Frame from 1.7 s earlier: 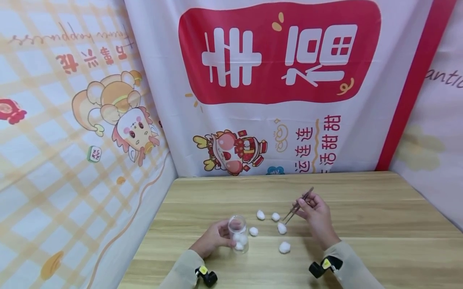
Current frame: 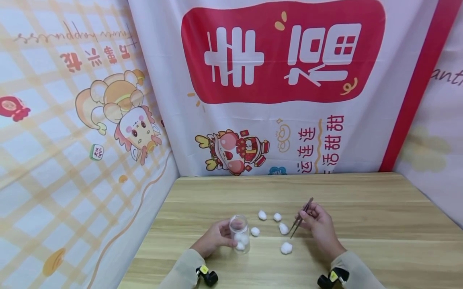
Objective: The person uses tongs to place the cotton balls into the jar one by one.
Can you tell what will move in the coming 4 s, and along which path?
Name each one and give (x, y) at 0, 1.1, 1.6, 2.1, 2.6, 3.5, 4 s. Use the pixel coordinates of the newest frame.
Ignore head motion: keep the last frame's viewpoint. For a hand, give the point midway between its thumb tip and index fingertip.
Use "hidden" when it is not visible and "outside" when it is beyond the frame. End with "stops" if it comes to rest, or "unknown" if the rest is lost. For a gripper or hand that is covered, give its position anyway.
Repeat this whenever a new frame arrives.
metal tweezers: (302, 217) (296, 223) (296, 223) (296, 224) (297, 220) (300, 212) (300, 207)
white cotton ball: (287, 248) (287, 248) (287, 248) (287, 250) (288, 246) (287, 236) (287, 231)
right hand: (297, 209) (291, 215) (291, 218) (291, 218) (293, 214) (296, 205) (297, 200)

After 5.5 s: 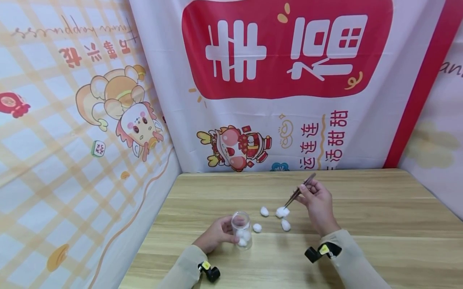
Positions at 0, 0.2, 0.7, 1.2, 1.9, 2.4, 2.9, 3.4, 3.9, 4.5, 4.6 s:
metal tweezers: (300, 189) (299, 189) (296, 185) (289, 184) (280, 183) (275, 184) (269, 187) (266, 189) (261, 191) (256, 195) (256, 196)
white cotton ball: (283, 212) (282, 210) (279, 206) (273, 203) (264, 203) (258, 205) (253, 208) (249, 211) (244, 215) (241, 217) (241, 218)
right hand: (298, 182) (297, 180) (294, 177) (289, 175) (280, 174) (274, 176) (268, 178) (263, 181) (259, 184) (255, 187) (255, 188)

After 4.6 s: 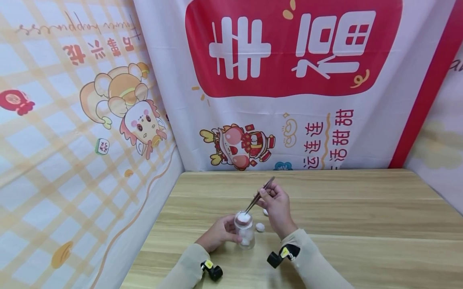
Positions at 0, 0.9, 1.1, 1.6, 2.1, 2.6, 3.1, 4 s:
metal tweezers: (260, 195) (258, 197) (258, 197) (259, 196) (263, 193) (267, 193) (271, 193) (276, 198)
right hand: (258, 187) (257, 190) (256, 189) (258, 187) (263, 185) (266, 184) (270, 185) (274, 190)

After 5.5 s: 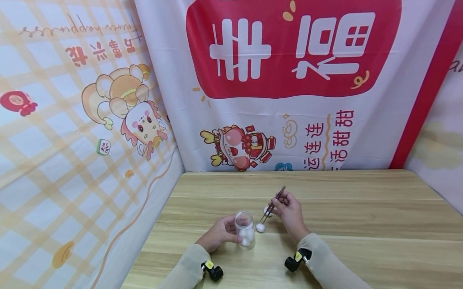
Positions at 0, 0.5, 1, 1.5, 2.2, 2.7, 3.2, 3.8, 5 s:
metal tweezers: (273, 205) (272, 206) (272, 208) (271, 209) (272, 208) (273, 205) (276, 201) (279, 196) (281, 187)
white cotton ball: (260, 228) (260, 228) (260, 228) (260, 230) (261, 230) (262, 227) (263, 222) (264, 215) (264, 206)
right hand: (270, 197) (268, 199) (267, 201) (266, 203) (268, 202) (270, 199) (273, 195) (277, 189) (280, 180)

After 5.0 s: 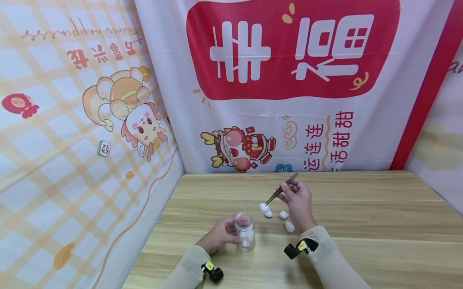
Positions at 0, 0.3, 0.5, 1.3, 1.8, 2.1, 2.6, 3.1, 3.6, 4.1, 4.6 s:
metal tweezers: (281, 189) (281, 187) (280, 186) (277, 185) (272, 187) (270, 187) (265, 191) (262, 194) (258, 197) (257, 200) (256, 202)
white cotton ball: (264, 207) (263, 206) (263, 205) (259, 203) (255, 205) (253, 207) (248, 212) (245, 216) (242, 220) (242, 222) hidden
right hand: (280, 181) (280, 179) (280, 178) (276, 177) (271, 178) (268, 180) (263, 184) (261, 187) (256, 190) (255, 192) (253, 194)

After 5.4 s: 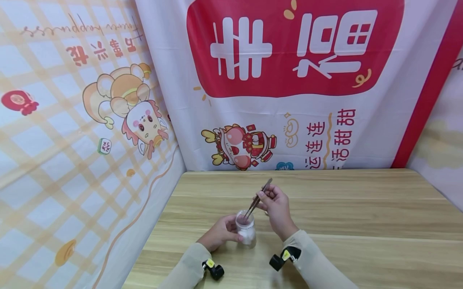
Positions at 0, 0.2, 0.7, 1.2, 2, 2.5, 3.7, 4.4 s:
metal tweezers: (258, 198) (259, 197) (261, 196) (266, 194) (273, 193) (280, 195) (297, 196) (303, 198)
right hand: (257, 190) (258, 189) (260, 187) (265, 184) (272, 183) (279, 185) (295, 188) (301, 189)

